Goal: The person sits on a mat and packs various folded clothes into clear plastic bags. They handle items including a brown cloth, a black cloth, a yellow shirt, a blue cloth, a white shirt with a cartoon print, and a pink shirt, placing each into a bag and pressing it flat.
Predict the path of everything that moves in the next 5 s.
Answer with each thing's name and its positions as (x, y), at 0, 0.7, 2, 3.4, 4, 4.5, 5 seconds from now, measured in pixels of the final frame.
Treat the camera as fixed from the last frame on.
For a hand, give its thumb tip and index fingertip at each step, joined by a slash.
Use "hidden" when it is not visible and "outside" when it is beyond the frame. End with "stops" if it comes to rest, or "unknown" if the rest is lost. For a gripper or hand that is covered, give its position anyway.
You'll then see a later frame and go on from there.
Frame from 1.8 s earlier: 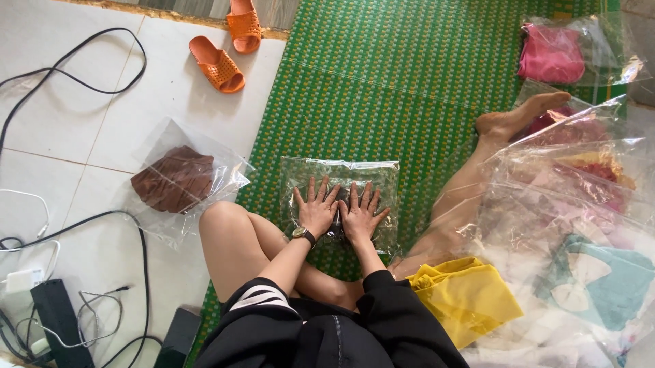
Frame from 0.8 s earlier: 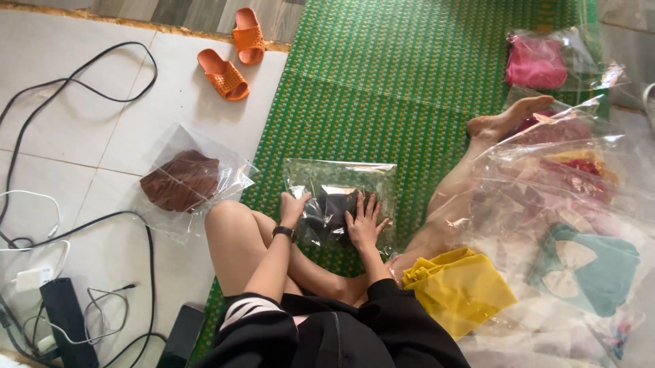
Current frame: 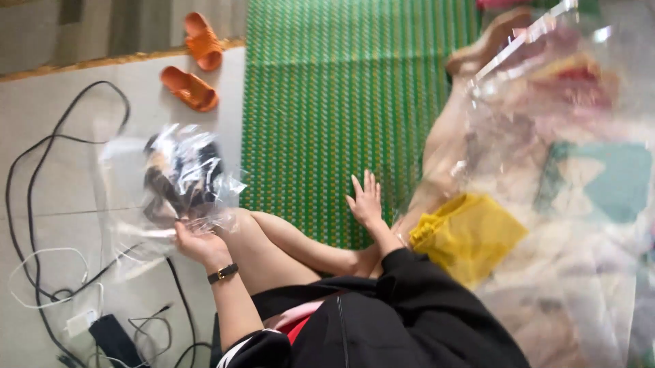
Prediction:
yellow shirt: (469, 237) (469, 237) (469, 237) (336, 165) (327, 165) (320, 163) (352, 176)
clear plastic bag: (474, 215) (474, 215) (479, 219) (352, 146) (345, 162) (221, 253) (130, 123)
left hand: (176, 214)/(181, 215) (323, 207)/(329, 205) (373, 254)/(380, 253) (309, 187)/(308, 187) (312, 176)/(313, 180) (265, 211)/(270, 236) (129, 189)/(157, 193)
right hand: (347, 199)/(354, 178) (366, 201)/(377, 176) (544, 187)/(584, 179) (410, 156)/(414, 158) (386, 200)/(388, 199) (382, 191)/(368, 195) (366, 197)/(370, 192)

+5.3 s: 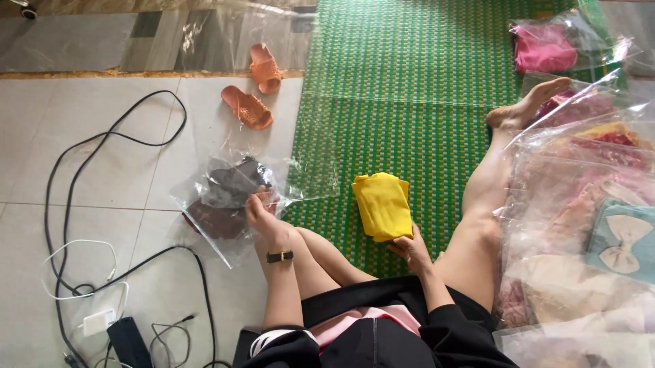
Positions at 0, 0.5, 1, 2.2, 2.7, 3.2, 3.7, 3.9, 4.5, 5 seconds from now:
yellow shirt: (383, 205) (387, 203) (392, 252) (372, 210) (360, 213) (370, 231) (410, 183) (403, 165) (374, 219) (373, 213)
clear plastic bag: (261, 107) (342, 122) stops
left hand: (250, 194)/(260, 196) (340, 217)/(339, 211) (389, 238)/(381, 213) (324, 208)/(335, 198) (363, 219)/(362, 203) (358, 248)/(359, 245) (351, 158)/(353, 153) (339, 168)/(327, 169) (334, 197)/(335, 189) (325, 187)/(320, 177)
right hand: (395, 239)/(408, 219) (398, 230)/(402, 225) (413, 221)/(412, 219) (428, 223)/(437, 218) (393, 240)/(399, 232) (409, 256)/(410, 245) (460, 191)/(477, 183) (467, 203)/(479, 198) (422, 216)/(428, 206) (434, 206)/(442, 196)

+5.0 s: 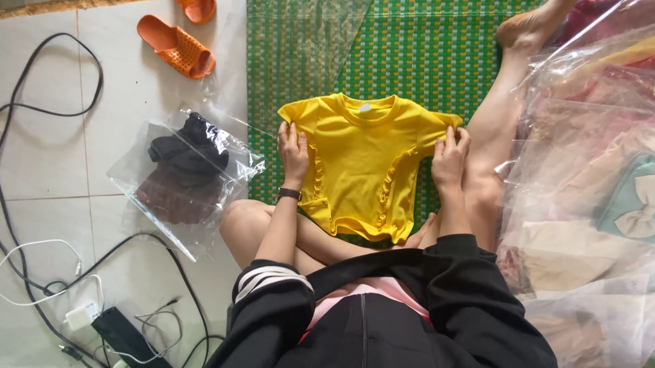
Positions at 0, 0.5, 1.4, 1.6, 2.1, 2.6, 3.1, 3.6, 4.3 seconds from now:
yellow shirt: (363, 164) (363, 171) (360, 156) (361, 159) (375, 164) (369, 169) (459, 153) (433, 154) (384, 159)
clear plastic bag: (292, 61) (292, 61) (292, 61) (292, 61) (292, 61) (296, 78) (388, 114) (321, 110) (313, 122)
left hand: (306, 135)/(298, 123) (325, 128)/(312, 103) (316, 155)/(298, 159) (330, 164)/(308, 160) (373, 159)/(362, 149) (304, 138)/(299, 126) (322, 168)/(329, 163) (345, 163)/(334, 139) (347, 155)/(349, 140)
right hand: (436, 142)/(445, 129) (409, 127)/(425, 105) (383, 190)/(388, 170) (341, 216)/(342, 188) (403, 171)/(412, 166) (369, 185)/(386, 170) (433, 164)/(466, 167) (417, 169)/(450, 166) (394, 173)/(408, 165)

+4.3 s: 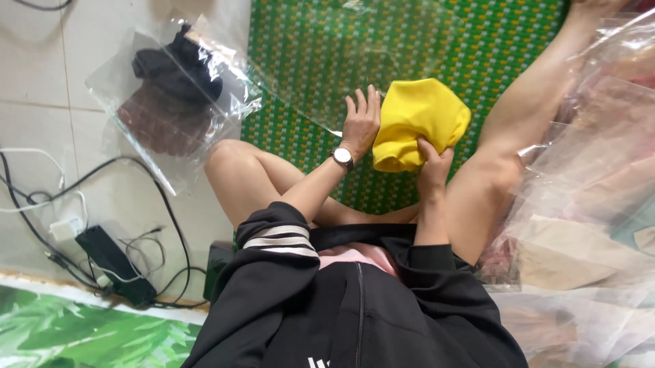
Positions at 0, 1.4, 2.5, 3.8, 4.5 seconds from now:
yellow shirt: (420, 123) (333, 19) (333, 19) (356, 58) (349, 49)
clear plastic bag: (343, 61) (336, 70) (335, 75) (354, 61) (341, 40)
left hand: (371, 106)/(375, 89) (391, 163)/(395, 145) (305, 118)/(310, 103) (311, 111)/(314, 124) (342, 52)/(331, 27)
right hand: (422, 138)/(439, 131) (425, 140)/(425, 141) (441, 91)/(426, 73) (374, 61)/(378, 28) (377, 39)/(397, 11)

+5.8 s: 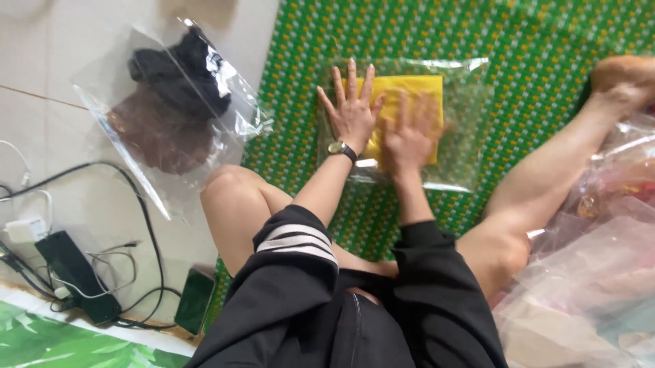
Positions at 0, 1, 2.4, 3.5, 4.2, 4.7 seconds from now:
yellow shirt: (399, 119) (181, 151) (194, 158) stops
clear plastic bag: (406, 123) (192, 139) (186, 152) stops
light blue shirt with white bow: (626, 337) (626, 337) (577, 340) outside (395, 207) (408, 201)
clear plastic bag: (610, 312) (610, 312) (528, 311) (433, 345) (250, 95) (301, 90)
left hand: (384, 95)/(372, 67) (189, 187)/(201, 177) (423, 262)/(417, 255) outside outside/(17, 79) (246, 160)/(222, 163)
right hand: (385, 119)/(403, 93) (427, 195)/(460, 182) outside/(557, 344) (413, 220)/(403, 208) (430, 217)/(439, 212) (382, 215)/(388, 210)

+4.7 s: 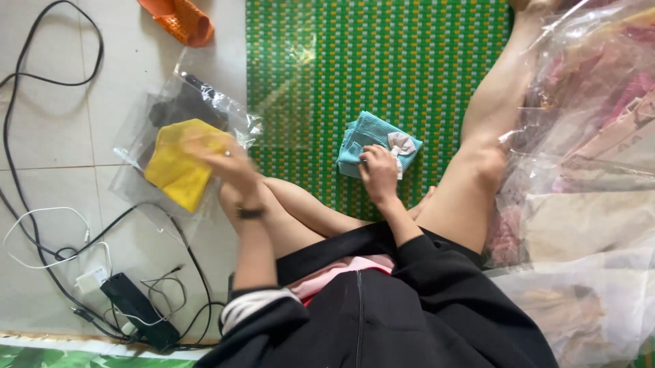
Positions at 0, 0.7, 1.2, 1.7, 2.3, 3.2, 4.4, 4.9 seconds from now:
light blue shirt with white bow: (377, 146) (430, 156) (384, 100) (367, 123) (383, 125) (384, 130) (587, 159) (561, 145)
clear plastic bag: (251, 77) (251, 77) (251, 77) (251, 77) (251, 77) (318, 81) (367, 93) (365, 95)
left hand: (221, 140)/(200, 142) (343, 148)/(335, 115) (308, 154)/(310, 152) (308, 156)/(306, 145) (385, 175)/(385, 155) (323, 148)/(329, 138) (464, 100)/(431, 76) (431, 116)/(420, 92)
right hand: (359, 166)/(361, 158) (516, 117)/(507, 115) (474, 158)/(474, 143) (430, 147)/(435, 131) (429, 134)/(436, 131) (403, 144)/(403, 127) (547, 169)/(543, 149) (525, 164)/(530, 146)

